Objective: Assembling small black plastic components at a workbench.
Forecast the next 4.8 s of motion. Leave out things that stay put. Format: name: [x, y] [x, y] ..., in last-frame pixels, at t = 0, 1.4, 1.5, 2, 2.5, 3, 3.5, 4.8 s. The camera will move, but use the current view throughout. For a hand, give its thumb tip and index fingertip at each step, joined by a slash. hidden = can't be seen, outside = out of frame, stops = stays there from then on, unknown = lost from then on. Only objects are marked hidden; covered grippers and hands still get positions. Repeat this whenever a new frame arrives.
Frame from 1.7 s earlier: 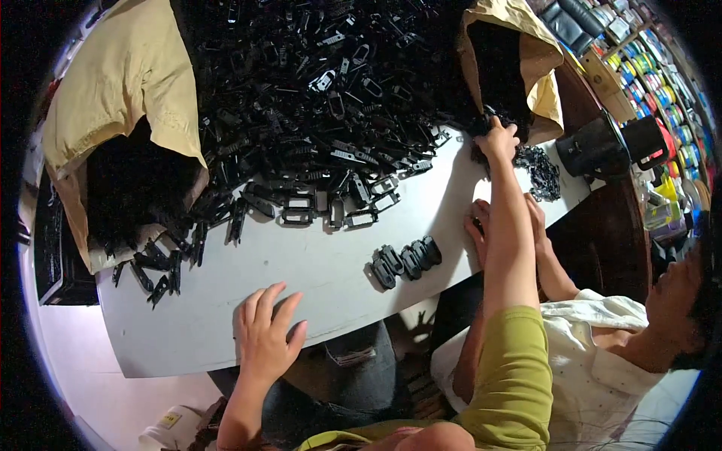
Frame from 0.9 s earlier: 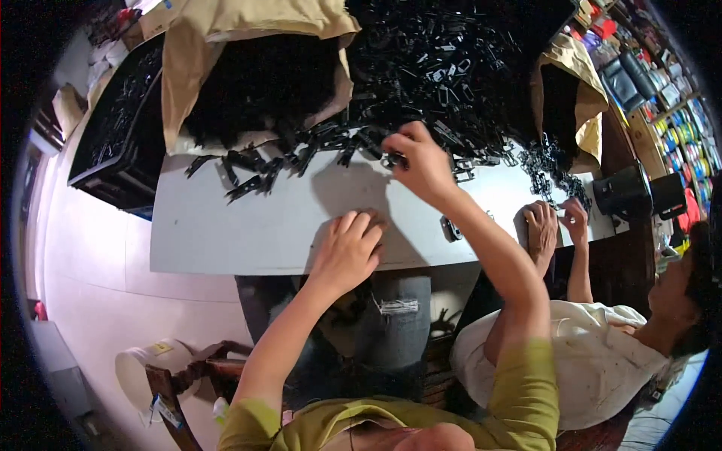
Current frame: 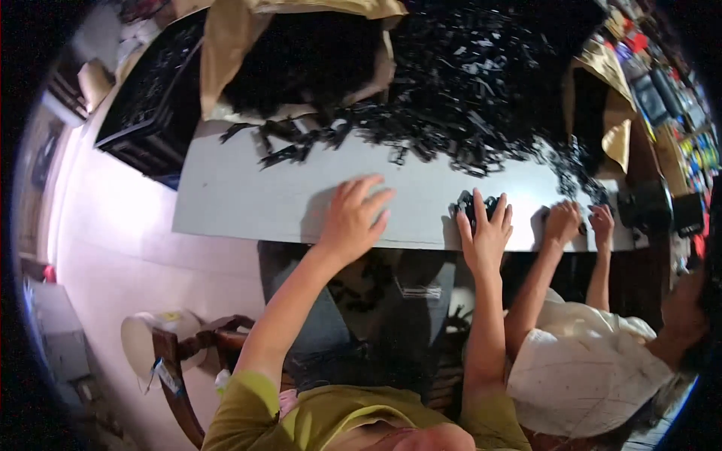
large tan paper sack of parts: [300, 51] [300, 51] [300, 51] [299, 27] [300, 20] [290, 26] [290, 54] [299, 108]
row of black plastic frames: [478, 207] [406, 186] stops
left hand: [379, 209]/[382, 189] [282, 128]/[255, 94] [247, 110]/[206, 94] [247, 101]/[237, 101] [269, 90]/[266, 92] [282, 108]/[267, 97] [258, 109]/[249, 119] [346, 243]/[346, 223]
right hand: [458, 215]/[475, 191] [416, 167]/[427, 128] [400, 121]/[408, 73] outside outside outside [332, 20]/outside [378, 248]/[379, 226]

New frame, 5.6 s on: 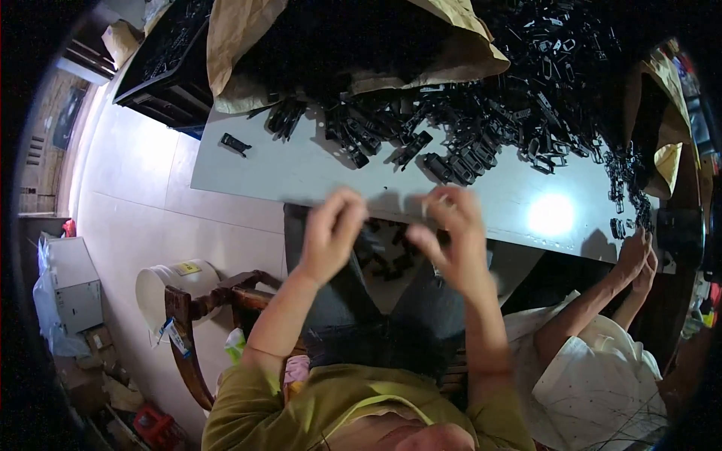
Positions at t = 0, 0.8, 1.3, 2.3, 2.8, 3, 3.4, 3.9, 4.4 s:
black plastic clip lever: hidden [363, 209] [373, 228] hidden hidden hidden hidden hidden hidden
black plastic frame: hidden [429, 199] [401, 227] hidden hidden hidden hidden hidden hidden
black plastic clip lever: hidden hidden hidden [404, 177] [394, 210] [404, 221] [357, 186] hidden hidden
black plastic frame: hidden hidden hidden [454, 195] [419, 223] hidden hidden hidden hidden
black plastic clip lever: hidden hidden hidden hidden hidden hidden hidden [383, 155] [396, 192]
black plastic frame: hidden hidden hidden hidden hidden hidden hidden [456, 190] [424, 203]
left hand: [358, 206]/[361, 207] [366, 217]/[358, 198] [382, 239]/[382, 212] [404, 187]/[403, 161] [389, 221]/[399, 196] [405, 229]/[409, 198] [357, 165]/[361, 161] [380, 167]/[384, 143] [407, 178]/[412, 175]
right hand: [410, 227]/[422, 204] [426, 212]/[432, 190] [408, 242]/[403, 217] [455, 209]/[461, 192] [419, 230]/[414, 203] [408, 240]/[421, 219] [455, 186]/[466, 166] [455, 199]/[462, 180] [427, 217]/[430, 188]

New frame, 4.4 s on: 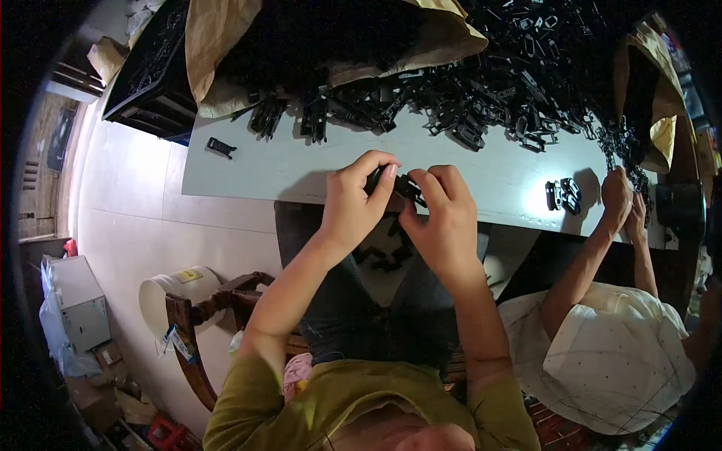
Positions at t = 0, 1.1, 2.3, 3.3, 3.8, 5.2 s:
short row of black plastic frames: [563, 195] [563, 195] [563, 195] [556, 191] [473, 163] [477, 159]
black plastic clip lever: hidden [322, 117] [384, 206] hidden hidden hidden
black plastic frame: hidden [456, 142] [412, 214] hidden hidden hidden
black plastic clip lever: hidden hidden hidden [343, 126] [392, 193] hidden
left hand: [391, 166]/[396, 162] [329, 117]/[318, 110] [384, 216]/[380, 188] [350, 136]/[346, 118] [398, 190]/[403, 171] [357, 134]/[367, 112]
right hand: [415, 203]/[415, 174] [463, 155]/[467, 144] [399, 221]/[409, 203] [546, 185]/[558, 170] [473, 188]/[476, 161] [482, 193]/[487, 174]

